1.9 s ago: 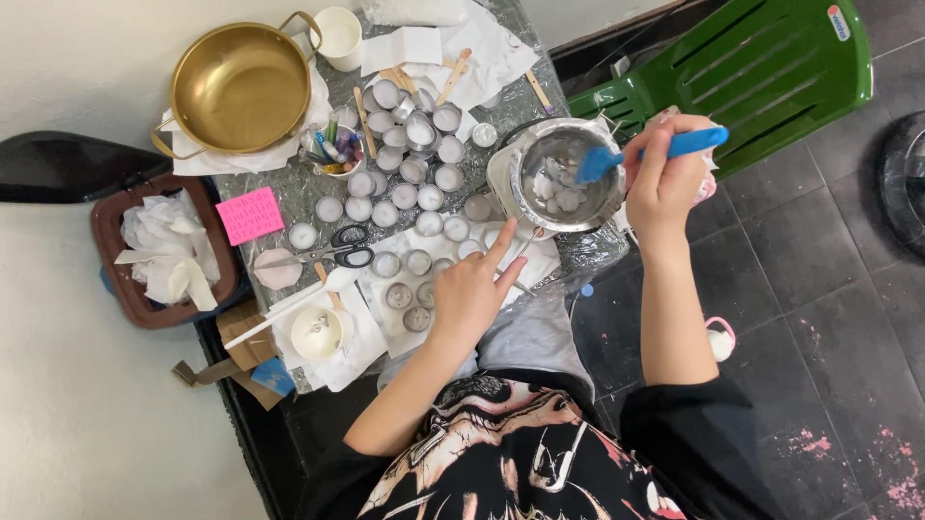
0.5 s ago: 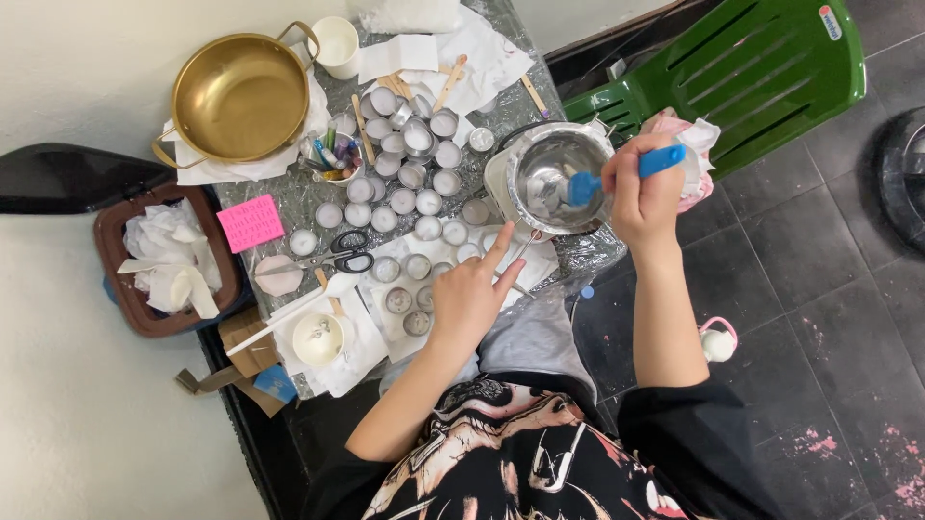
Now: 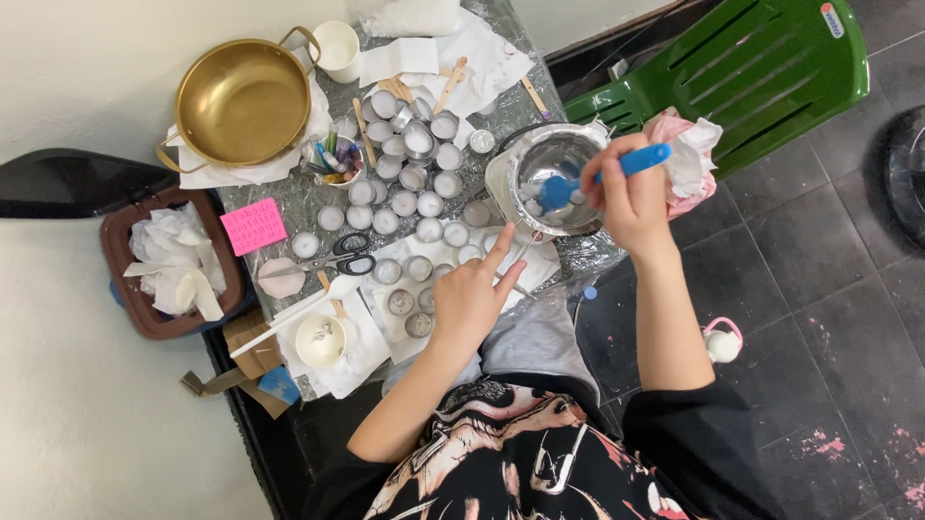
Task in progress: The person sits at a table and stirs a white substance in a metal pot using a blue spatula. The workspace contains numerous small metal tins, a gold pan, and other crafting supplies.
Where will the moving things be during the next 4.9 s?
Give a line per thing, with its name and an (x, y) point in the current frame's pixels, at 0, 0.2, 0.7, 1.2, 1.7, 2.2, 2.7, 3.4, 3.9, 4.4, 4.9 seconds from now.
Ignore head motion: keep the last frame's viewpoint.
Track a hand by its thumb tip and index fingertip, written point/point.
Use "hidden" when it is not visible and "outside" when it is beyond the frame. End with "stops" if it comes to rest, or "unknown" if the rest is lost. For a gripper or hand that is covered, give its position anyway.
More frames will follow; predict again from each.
blue spatula: (604, 175) (637, 166) (596, 167) (613, 183) (606, 187) (594, 183) (607, 179) (598, 169) (634, 159) (600, 166) (638, 151)
right hand: (610, 158)/(612, 162) (652, 142)/(646, 154) (620, 148)/(618, 149) (653, 158)/(641, 167) (616, 168)/(605, 179) (625, 166)/(619, 169) (614, 166)/(601, 174) (626, 151)/(615, 153) (623, 146)/(612, 156) (615, 142)/(605, 151) (629, 139)/(617, 154)

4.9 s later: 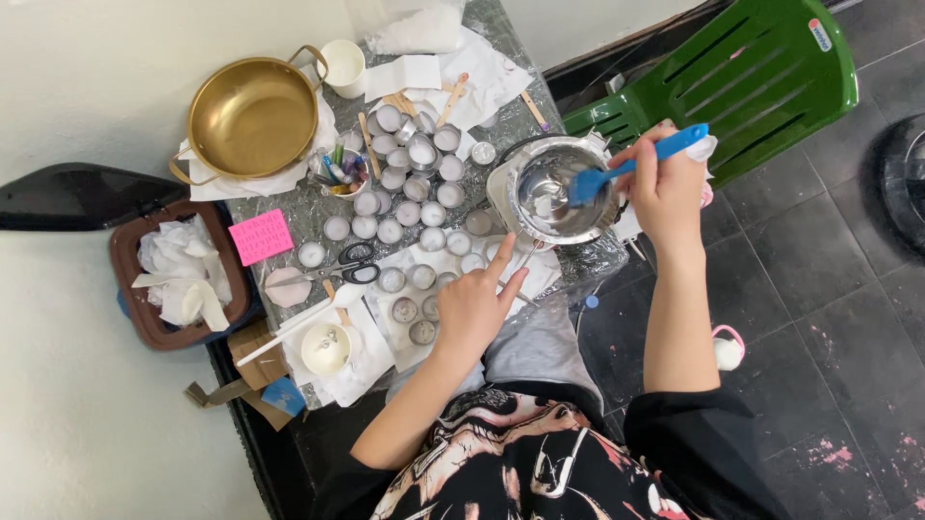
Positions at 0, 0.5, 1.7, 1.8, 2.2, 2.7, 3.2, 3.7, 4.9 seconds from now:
blue spatula: (636, 162) (599, 182) (597, 179) (589, 191) (635, 163) (635, 186) (599, 210) (661, 204) (603, 205)
right hand: (627, 150)/(616, 165) (610, 157)/(604, 166) (600, 174)/(602, 171) (592, 183)/(591, 178) (627, 176)/(625, 168) (619, 190)/(620, 183) (587, 200)/(599, 204) (657, 191)/(662, 188) (597, 200)/(605, 197)

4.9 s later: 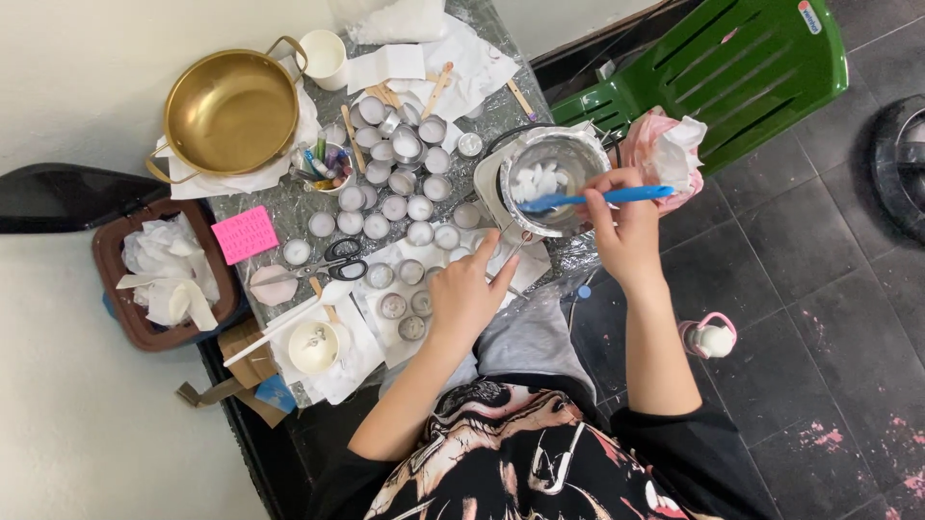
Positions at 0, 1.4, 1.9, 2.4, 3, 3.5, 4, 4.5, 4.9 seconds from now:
blue spatula: (596, 198) (600, 187) (603, 177) (634, 187) (629, 179) (608, 166) (592, 174) (636, 171) (588, 183)
right hand: (589, 193)/(597, 190) (595, 181)/(604, 181) (586, 173)/(598, 173) (631, 167)/(636, 173) (608, 178)/(612, 182) (618, 151)/(621, 152) (583, 173)/(588, 174) (606, 170)/(616, 172) (582, 171)/(592, 174)

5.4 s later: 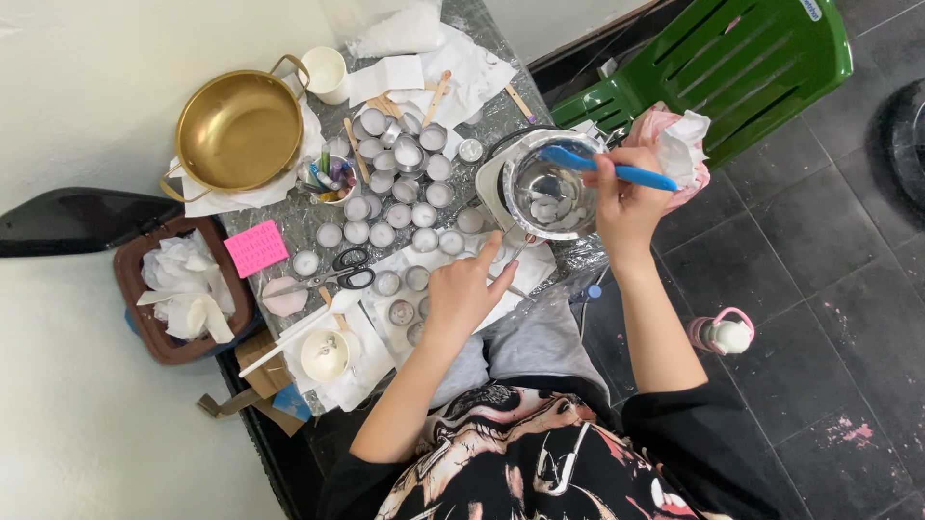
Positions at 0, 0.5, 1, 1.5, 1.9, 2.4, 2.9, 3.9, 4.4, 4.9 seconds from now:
blue spatula: (608, 168) (601, 181) (597, 167) (587, 182) (594, 174) (595, 193) (576, 190) (581, 181) (628, 181) (639, 203)
steel melting pot with wire handle: (554, 185) (554, 185) (549, 188) (534, 188) (534, 185) (537, 184) (530, 184) (543, 172) stops
left hand: (514, 264)/(495, 232) (513, 265)/(490, 234) (526, 273)/(535, 274) (510, 269)/(518, 280) (512, 264)/(521, 274) (522, 263)/(531, 274) (514, 265)/(518, 264) (509, 247)/(494, 217) stops
right hand: (604, 155)/(608, 161) (592, 177)/(594, 179) (582, 178)/(579, 171) (576, 196)/(574, 188) (577, 175)/(584, 175) (583, 168)/(579, 192) (576, 165)/(578, 177) (576, 159)/(572, 168) (611, 174)/(620, 174) (672, 206)/(659, 206)

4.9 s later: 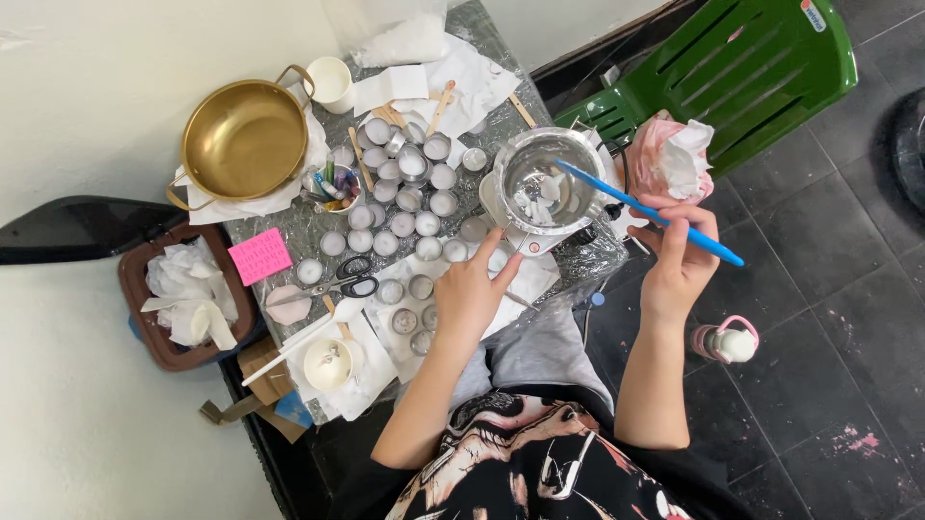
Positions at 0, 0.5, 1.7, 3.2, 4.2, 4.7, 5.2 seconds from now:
blue spatula: (646, 211) (646, 214) (610, 178) (609, 185) (600, 181) (593, 185) (595, 162)
right hand: (679, 214)/(666, 214) (678, 218)/(665, 215) (604, 165)/(598, 175) (587, 169)/(585, 180) (613, 151)/(607, 163) (596, 161)/(590, 177) (584, 151)/(579, 167)

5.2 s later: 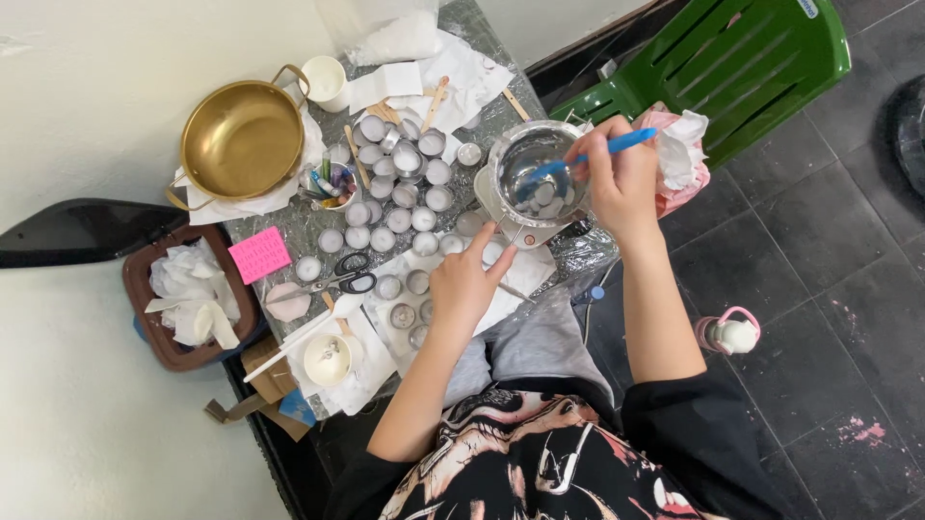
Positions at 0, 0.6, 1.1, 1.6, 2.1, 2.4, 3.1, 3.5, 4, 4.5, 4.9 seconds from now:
blue spatula: (587, 156) (567, 165) (578, 161) (590, 152) (571, 166) (570, 167) (594, 157) (574, 167) (585, 158) (567, 150) (584, 153)
right hand: (575, 144)/(571, 161) (583, 147)/(570, 153) (564, 156)/(570, 152) (574, 146)/(580, 148) (564, 146)/(566, 164) (570, 140)/(574, 165) (571, 132)/(574, 149) (578, 127)/(577, 154) (568, 125)/(576, 146) (555, 134)/(559, 158) (566, 120)/(574, 138)

